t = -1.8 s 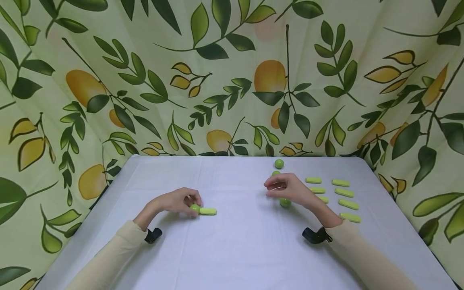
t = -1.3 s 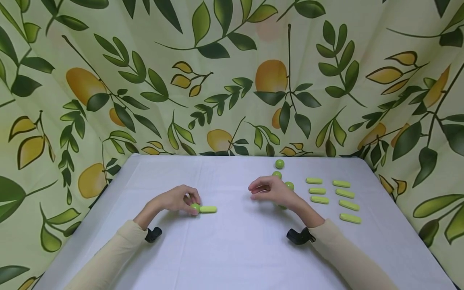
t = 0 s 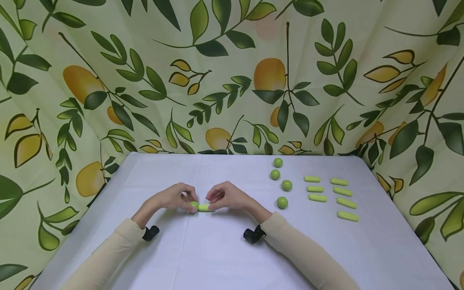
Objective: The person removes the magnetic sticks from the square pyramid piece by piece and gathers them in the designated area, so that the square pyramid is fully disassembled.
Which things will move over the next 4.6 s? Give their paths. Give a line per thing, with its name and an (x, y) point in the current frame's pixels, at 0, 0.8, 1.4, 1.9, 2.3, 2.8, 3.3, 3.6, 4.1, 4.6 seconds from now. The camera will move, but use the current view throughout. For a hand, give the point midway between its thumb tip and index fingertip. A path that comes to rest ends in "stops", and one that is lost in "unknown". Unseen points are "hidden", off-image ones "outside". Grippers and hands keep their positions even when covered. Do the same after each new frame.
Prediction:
light green magnetic stick: (206, 208) (206, 208) (205, 207) (209, 205) (217, 205) (230, 202) (251, 201) (264, 198) (286, 189) (283, 193)
green magnetic ball: (282, 202) (282, 202) (282, 202) (282, 202) (282, 202) (282, 202) (287, 202) (290, 202) (295, 202) (303, 204)
right hand: (209, 206) (205, 211) (204, 210) (208, 207) (217, 206) (230, 205) (251, 203) (265, 201) (288, 191) (285, 194)

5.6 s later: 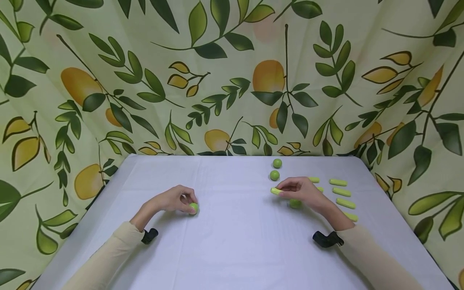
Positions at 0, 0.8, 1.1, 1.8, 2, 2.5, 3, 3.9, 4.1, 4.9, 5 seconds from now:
light green magnetic stick: (279, 192) (283, 188) (304, 191) (333, 202) (341, 205) (327, 207) (322, 208) stops
green magnetic ball: (194, 209) (194, 208) (194, 208) (194, 208) (194, 208) (194, 208) (194, 208) (198, 208) (205, 205) (237, 198) (242, 195)
green magnetic ball: (295, 202) (285, 201) stops
left hand: (195, 211) (195, 211) (196, 211) (196, 211) (195, 211) (196, 211) (195, 211) (201, 209) (207, 207) (241, 199) (245, 197)
right hand: (281, 194) (286, 190) (306, 193) (337, 203) (344, 206) (331, 209) (325, 211) stops

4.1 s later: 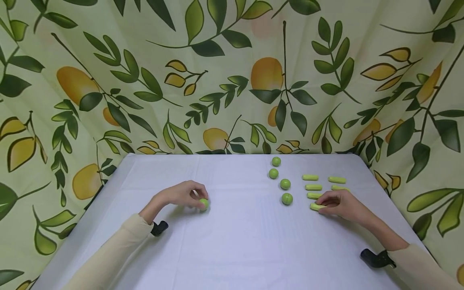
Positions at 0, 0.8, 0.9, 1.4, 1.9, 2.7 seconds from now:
green magnetic ball: (204, 204) (236, 196) (241, 194) (261, 188) (271, 190) (272, 189)
left hand: (206, 206) (239, 198) (244, 196) (265, 190) (276, 191) (275, 189)

